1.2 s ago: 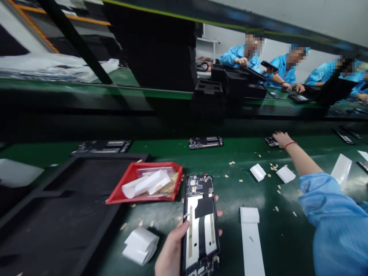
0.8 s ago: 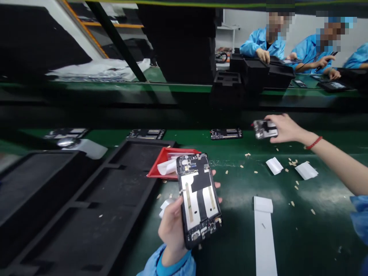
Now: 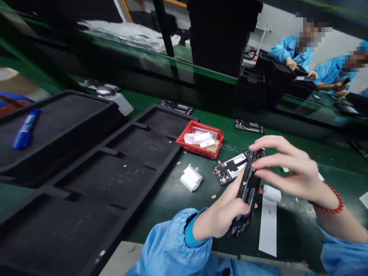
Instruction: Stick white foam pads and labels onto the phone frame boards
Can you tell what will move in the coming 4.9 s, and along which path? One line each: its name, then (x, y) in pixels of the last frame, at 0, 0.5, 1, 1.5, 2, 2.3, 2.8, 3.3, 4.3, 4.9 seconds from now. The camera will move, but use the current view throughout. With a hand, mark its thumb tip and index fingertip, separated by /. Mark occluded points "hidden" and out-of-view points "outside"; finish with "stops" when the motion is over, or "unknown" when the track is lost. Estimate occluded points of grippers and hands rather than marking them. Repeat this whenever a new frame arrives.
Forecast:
black phone frame board: (247, 192) (246, 196) (247, 204) (248, 208) (245, 186) (244, 177) (235, 170) (231, 168) hidden (240, 172)
left hand: (247, 208)/(261, 175) (254, 206)/(264, 171) (257, 210)/(271, 187) (250, 202)/(268, 184) unknown
right hand: (261, 168)/(256, 167) (252, 189)/(249, 192) (255, 185)/(256, 192) (255, 180)/(257, 188) (282, 195)/(278, 199) (259, 197)/(260, 201) (258, 196)/(257, 201) (252, 199)/(256, 207) (266, 200)/(271, 211) (273, 218)/(286, 225)

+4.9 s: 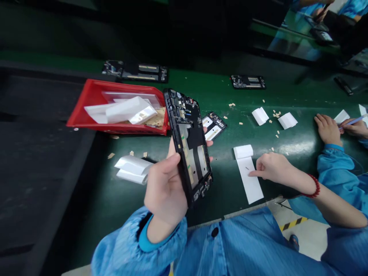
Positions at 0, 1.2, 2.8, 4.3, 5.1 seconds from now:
black phone frame board: (189, 146) (227, 164) (218, 165) (183, 188) (183, 188)
black phone frame board: (248, 81) (248, 81) (248, 81) (205, 134) (200, 137)
white label sheet strip: (248, 174) (244, 169) (245, 164) (252, 181) (252, 181)
left hand: (178, 146)/(196, 133) (228, 153)/(224, 150) (221, 156)/(219, 149) (196, 133)/(187, 115) (198, 154)/(212, 151)
right hand: (251, 173)/(263, 176) (250, 150)/(247, 147) (248, 140)/(246, 142) (211, 145)/(214, 115) (208, 141)/(206, 142)

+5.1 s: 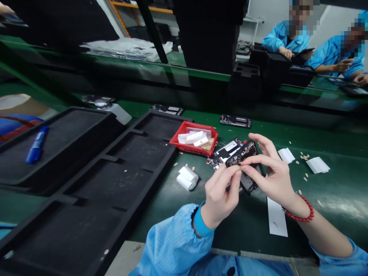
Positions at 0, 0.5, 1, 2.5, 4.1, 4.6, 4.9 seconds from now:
black phone frame board: (244, 159) (240, 172) (176, 163) (196, 165) (296, 112) (313, 125) (313, 125)
black phone frame board: (236, 121) (236, 121) (236, 121) (236, 121) (236, 121) (261, 123) (252, 129)
left hand: (236, 172)/(245, 171) (223, 163)/(227, 162) (166, 149)/(155, 140) (194, 164)/(167, 149) (200, 154)/(187, 137) (211, 153)/(208, 142) (227, 154)/(223, 145)
right hand: (243, 165)/(242, 165) (269, 147)/(269, 154) (195, 130)/(197, 129) (205, 161)/(200, 165) (292, 105)/(292, 102) (263, 121)/(263, 119) (250, 145)/(254, 127)

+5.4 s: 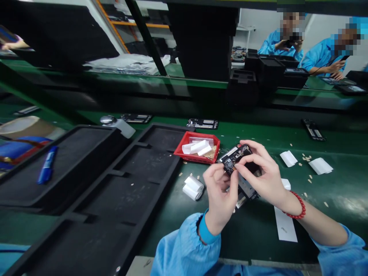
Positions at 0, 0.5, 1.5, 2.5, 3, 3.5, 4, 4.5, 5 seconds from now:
black phone frame board: (241, 169) (241, 172) (240, 185) (234, 184) (234, 183) (234, 185) (233, 187) (233, 186) (279, 148)
left hand: (235, 173)/(227, 163) (231, 176)/(235, 174) (220, 164)/(219, 153) (222, 179)/(210, 162) (222, 181)/(206, 165) (222, 178)/(207, 164) (222, 176)/(208, 162) (219, 169)/(209, 158) (221, 164)/(215, 152)
right hand: (239, 164)/(239, 167) (236, 168)/(234, 169) (201, 139)/(199, 141) (230, 174)/(228, 178) (229, 173)/(227, 180) (230, 177)/(224, 179) (228, 174)/(234, 177) (229, 179)/(242, 172) unknown

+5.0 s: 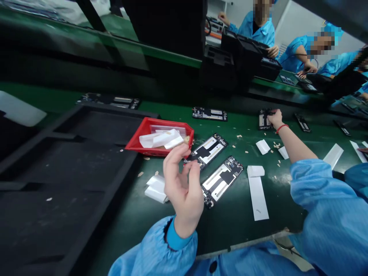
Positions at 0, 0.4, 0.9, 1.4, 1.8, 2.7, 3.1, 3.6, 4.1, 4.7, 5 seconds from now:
black phone frame board: (259, 138) (276, 124) stops
black phone frame board: (210, 114) (210, 114) (210, 114) (210, 114) (210, 114) (210, 114) (210, 114) (233, 118) (228, 150) (227, 154) (227, 159)
white label sheet strip: (258, 192) (266, 191) outside outside (346, 252) (276, 205) (270, 207) stops
left hand: (197, 160)/(189, 146) (201, 161)/(200, 151) (287, 203)/(284, 179) (287, 202)/(284, 195) (282, 201)/(288, 203) (257, 183)/(253, 174) (251, 179)/(255, 169) (215, 156)/(219, 152) (218, 154)/(214, 144) (221, 163)/(227, 159) (220, 161)/(224, 157)

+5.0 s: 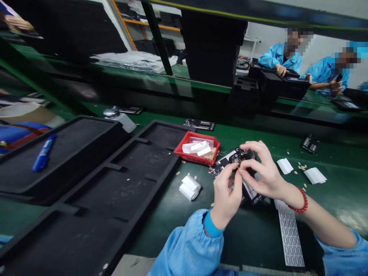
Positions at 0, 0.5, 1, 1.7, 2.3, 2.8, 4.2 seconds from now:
black phone frame board: (246, 173) (239, 185) (238, 176) (242, 170) (241, 168) (241, 172) (241, 181)
left hand: (240, 172)/(243, 168) (228, 166)/(225, 156) (233, 175)/(230, 156) (235, 182)/(230, 163) (237, 182)/(228, 166) (237, 179)/(228, 162) (229, 175)/(226, 156)
right hand: (245, 168)/(244, 172) (200, 134)/(201, 137) (247, 177)/(249, 177) (247, 174)/(247, 180) (246, 178)/(246, 184) (246, 176)/(247, 181) (245, 171)/(255, 175)

